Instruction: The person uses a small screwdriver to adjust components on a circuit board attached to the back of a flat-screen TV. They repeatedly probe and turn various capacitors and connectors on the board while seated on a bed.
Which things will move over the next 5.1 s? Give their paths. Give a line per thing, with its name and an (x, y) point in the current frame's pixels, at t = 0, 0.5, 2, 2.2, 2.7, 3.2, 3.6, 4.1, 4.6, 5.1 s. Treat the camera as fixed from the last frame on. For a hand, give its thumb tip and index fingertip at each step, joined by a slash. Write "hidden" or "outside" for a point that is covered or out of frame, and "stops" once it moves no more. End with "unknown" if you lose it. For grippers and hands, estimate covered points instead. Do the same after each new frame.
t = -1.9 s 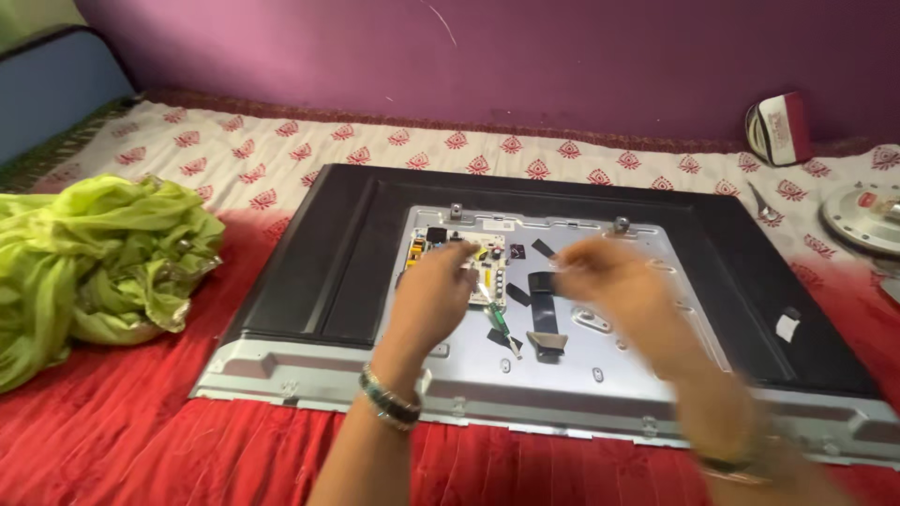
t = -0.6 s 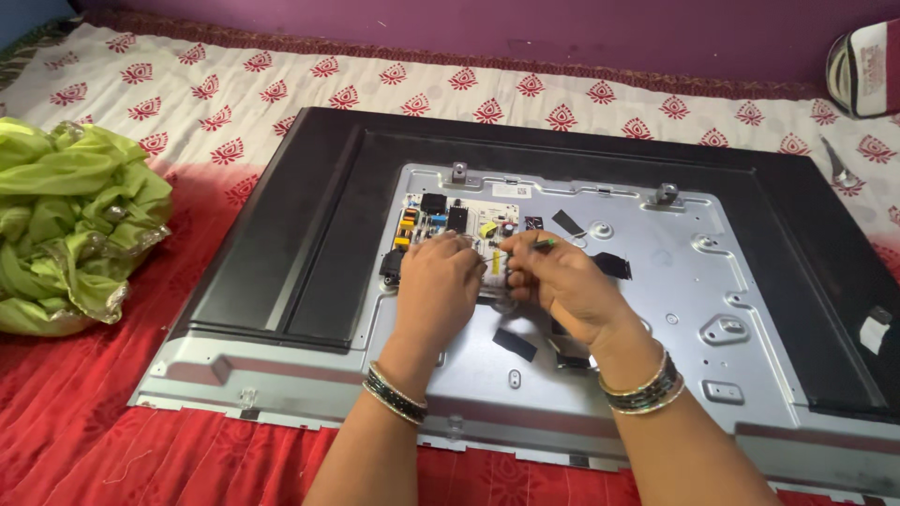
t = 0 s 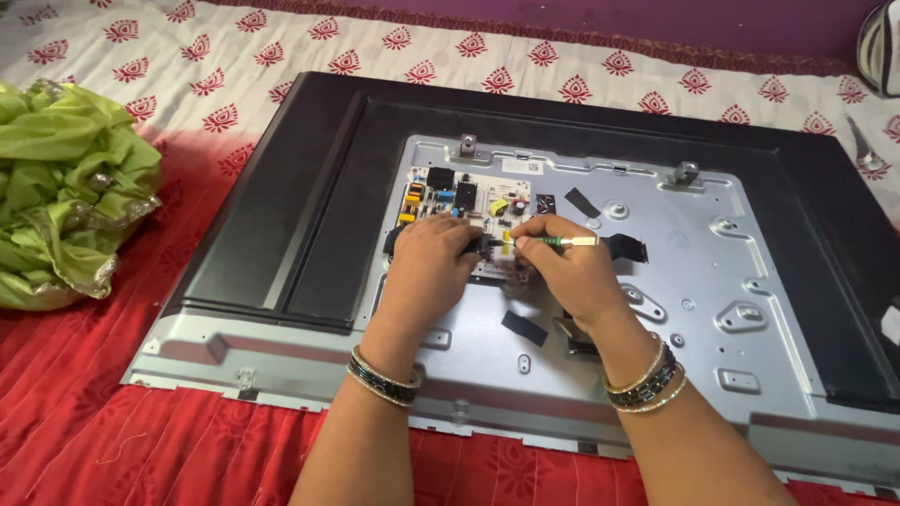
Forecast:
small green-handled screwdriver: (553, 242) (550, 251) (550, 246) (615, 201) (578, 222) (538, 247) (520, 255) (554, 239) (544, 247) (545, 251)
left hand: (479, 256)/(477, 233) (476, 252)/(485, 234) (478, 237)/(488, 187) (409, 183)/(374, 112) (498, 220)/(517, 169) (482, 249)/(492, 209) (471, 271)/(478, 238) (471, 256)/(478, 223) (475, 254)/(484, 228) (476, 255)/(484, 229)
right hand: (522, 243)/(513, 238) (522, 254)/(514, 250) (524, 236)/(519, 217) (594, 193)/(597, 159) (550, 236)/(551, 175) (512, 245)/(506, 216) (496, 257)/(489, 232) (524, 236)/(517, 230) (518, 246)/(514, 240) (519, 249)/(512, 243)

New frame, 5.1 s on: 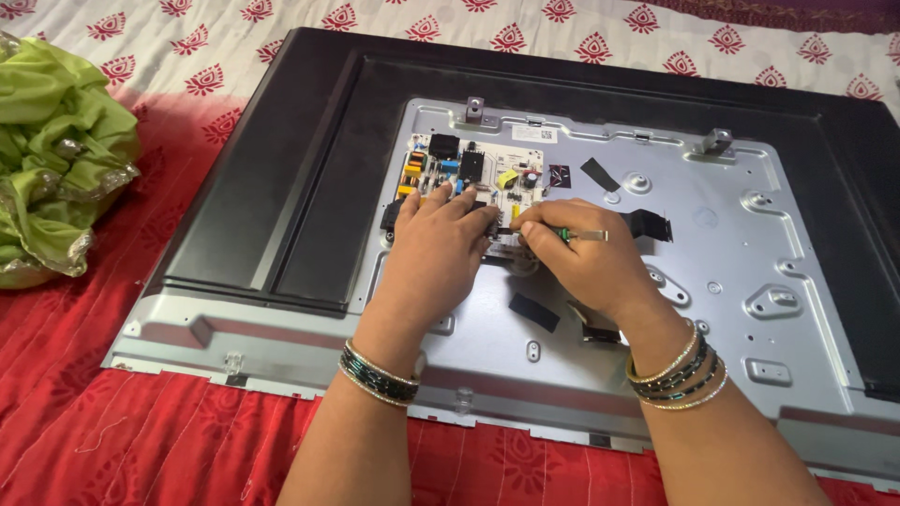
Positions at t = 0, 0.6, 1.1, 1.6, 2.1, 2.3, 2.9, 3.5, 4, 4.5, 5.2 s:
right hand: (531, 231)/(523, 224) (528, 230)/(522, 222) (535, 223)/(528, 217) (528, 223)/(521, 219) (523, 226)/(520, 217) (521, 229)/(518, 217) (521, 230)/(518, 218) (523, 228)/(517, 218) (535, 211)/(524, 211) (532, 216)/(523, 213) (522, 228)/(519, 216)

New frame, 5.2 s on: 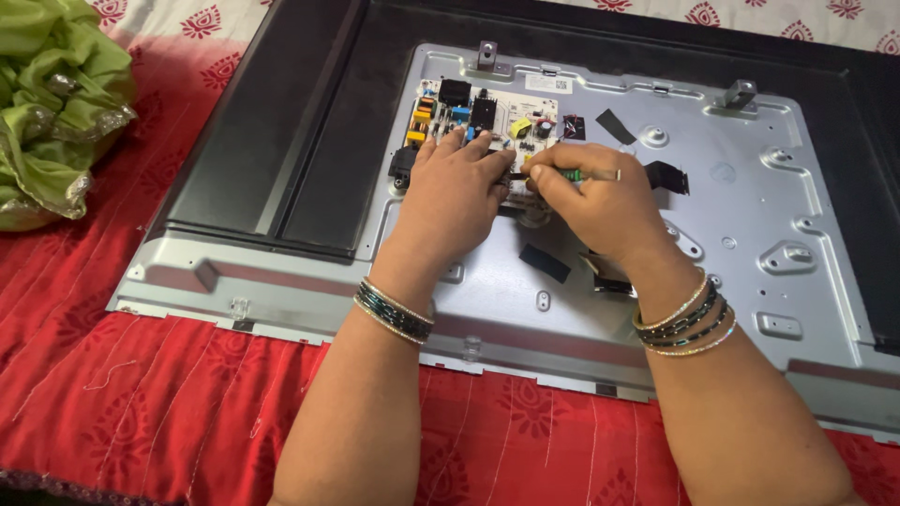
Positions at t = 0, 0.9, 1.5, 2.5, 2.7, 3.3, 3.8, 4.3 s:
left hand: (503, 186)/(510, 151) (498, 188)/(507, 152) (499, 185)/(508, 147) (501, 186)/(508, 148) (501, 186)/(508, 149) (493, 175)/(492, 143) (491, 178)/(477, 133) (490, 181)/(476, 136)
right hand: (539, 175)/(535, 164) (541, 175)/(527, 164) (545, 169)/(530, 160) (540, 173)/(529, 162) (542, 170)/(531, 156) (544, 160)/(555, 156) (568, 161)/(558, 158) (573, 156)/(557, 156)

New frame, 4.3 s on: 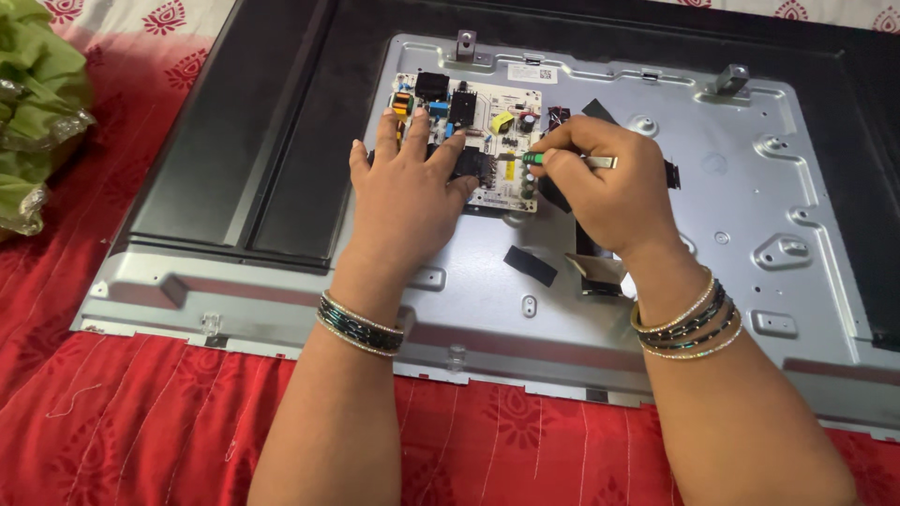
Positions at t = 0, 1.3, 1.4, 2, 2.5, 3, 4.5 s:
small green-handled screwdriver: (560, 160) (554, 159) (552, 160) (565, 157) (488, 189) (423, 208) (411, 206)
left hand: (472, 180)/(457, 133) (472, 179)/(459, 130) (472, 178)/(459, 130) (411, 135)/(403, 97) (386, 172)/(384, 149) (383, 166)/(376, 152) (384, 161)/(375, 161)
right hand: (556, 155)/(539, 154) (543, 156)/(534, 150) (540, 163)/(534, 153) (557, 149)/(538, 149) (482, 199)/(476, 177) (438, 243)/(427, 214) (442, 243)/(424, 216)

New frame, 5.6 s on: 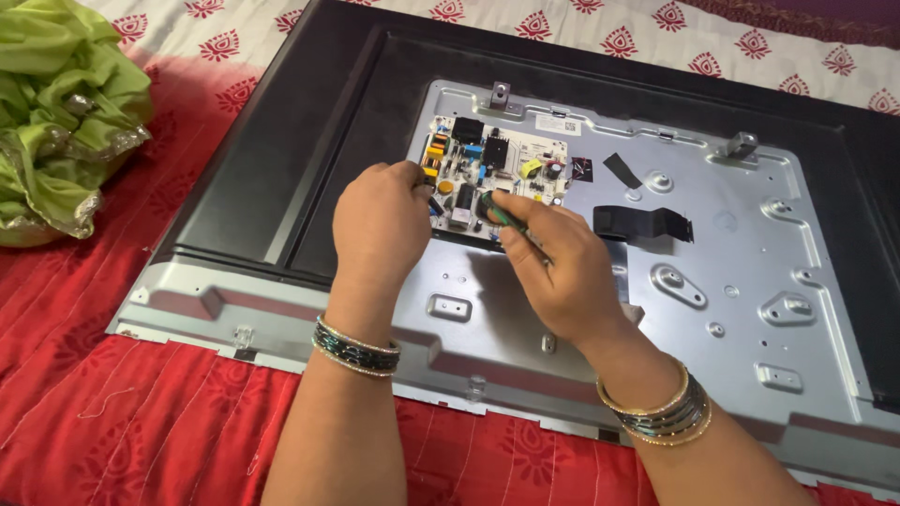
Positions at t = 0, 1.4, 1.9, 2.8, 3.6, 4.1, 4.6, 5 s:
small green-handled screwdriver: (509, 221) (469, 208) (475, 216) (500, 181) (493, 183) (490, 185) stops
left hand: (422, 187)/(417, 186) (415, 179)/(424, 175) (412, 177)/(422, 173) (418, 178)/(419, 177) (421, 179)/(424, 171) (421, 179)/(424, 167) (419, 182)/(424, 171) (422, 176)/(433, 166)
right hand: (502, 232)/(496, 198) (460, 216)/(461, 204) (460, 215)/(458, 209) (491, 180)/(490, 163) (483, 185)/(483, 167) (482, 186)/(480, 174) stops

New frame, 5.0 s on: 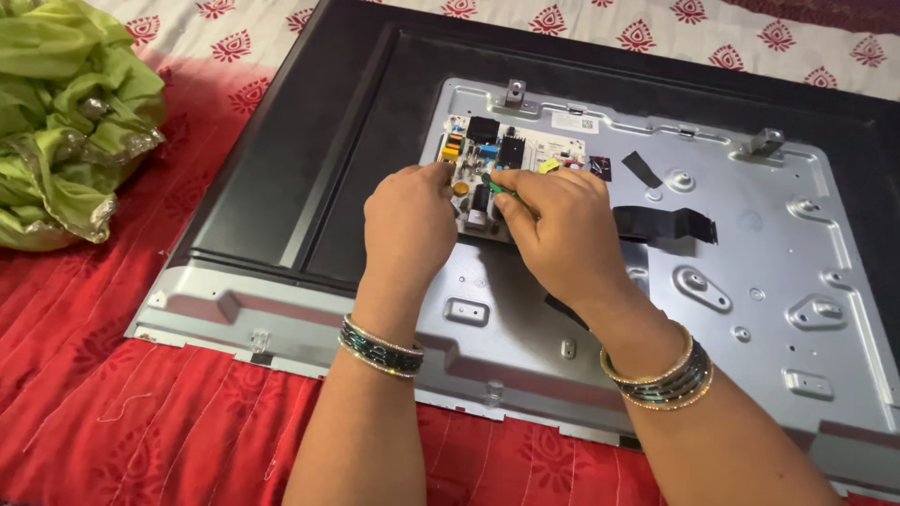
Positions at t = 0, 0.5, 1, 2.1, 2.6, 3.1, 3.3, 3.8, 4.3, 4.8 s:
small green-handled screwdriver: (505, 193) (497, 193) (499, 196) (528, 169) (530, 177) (516, 188) (514, 187) (514, 176) (512, 184) (507, 185)
left hand: (440, 185)/(451, 174) (446, 188)/(455, 170) (447, 191)/(459, 169) (458, 194)/(457, 157) (488, 191)/(472, 159) stops
right hand: (499, 200)/(495, 182) (492, 203)/(488, 186) (491, 202)/(487, 185) (525, 175)/(524, 154) (520, 185)/(520, 163) (509, 196)/(505, 177) (508, 195)/(504, 177) (509, 185)/(509, 169) (506, 194)/(501, 172) (507, 197)/(500, 174)

